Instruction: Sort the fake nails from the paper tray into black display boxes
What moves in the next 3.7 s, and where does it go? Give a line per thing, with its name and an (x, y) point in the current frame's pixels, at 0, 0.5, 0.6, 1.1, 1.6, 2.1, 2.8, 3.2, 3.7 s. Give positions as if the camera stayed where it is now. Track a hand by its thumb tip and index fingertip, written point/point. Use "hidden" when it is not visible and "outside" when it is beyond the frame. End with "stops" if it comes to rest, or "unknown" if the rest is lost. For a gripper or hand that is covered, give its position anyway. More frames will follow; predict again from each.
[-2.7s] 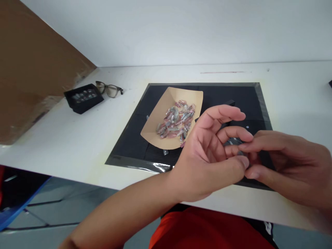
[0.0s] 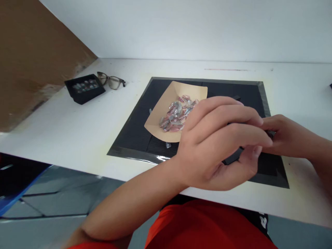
black display box with hinged lid: (233, 156) (233, 156) (233, 156) (233, 156) (232, 145) (244, 132) (237, 128) (241, 138) (243, 134)
left hand: (268, 146)/(264, 143) (262, 144)/(263, 142) (260, 144)/(262, 142) (235, 112)/(236, 113) (216, 117)/(244, 103) (240, 142)/(258, 135) (250, 166)/(246, 134) (247, 158)/(248, 138) (247, 155)/(250, 138)
right hand: (243, 146)/(242, 141) (240, 143)/(238, 142) (241, 143)/(237, 142) (236, 139)/(243, 145) (245, 135)/(243, 109) (264, 141)/(293, 149) (243, 148)/(264, 143) (247, 132)/(261, 135) (249, 116)/(250, 110)

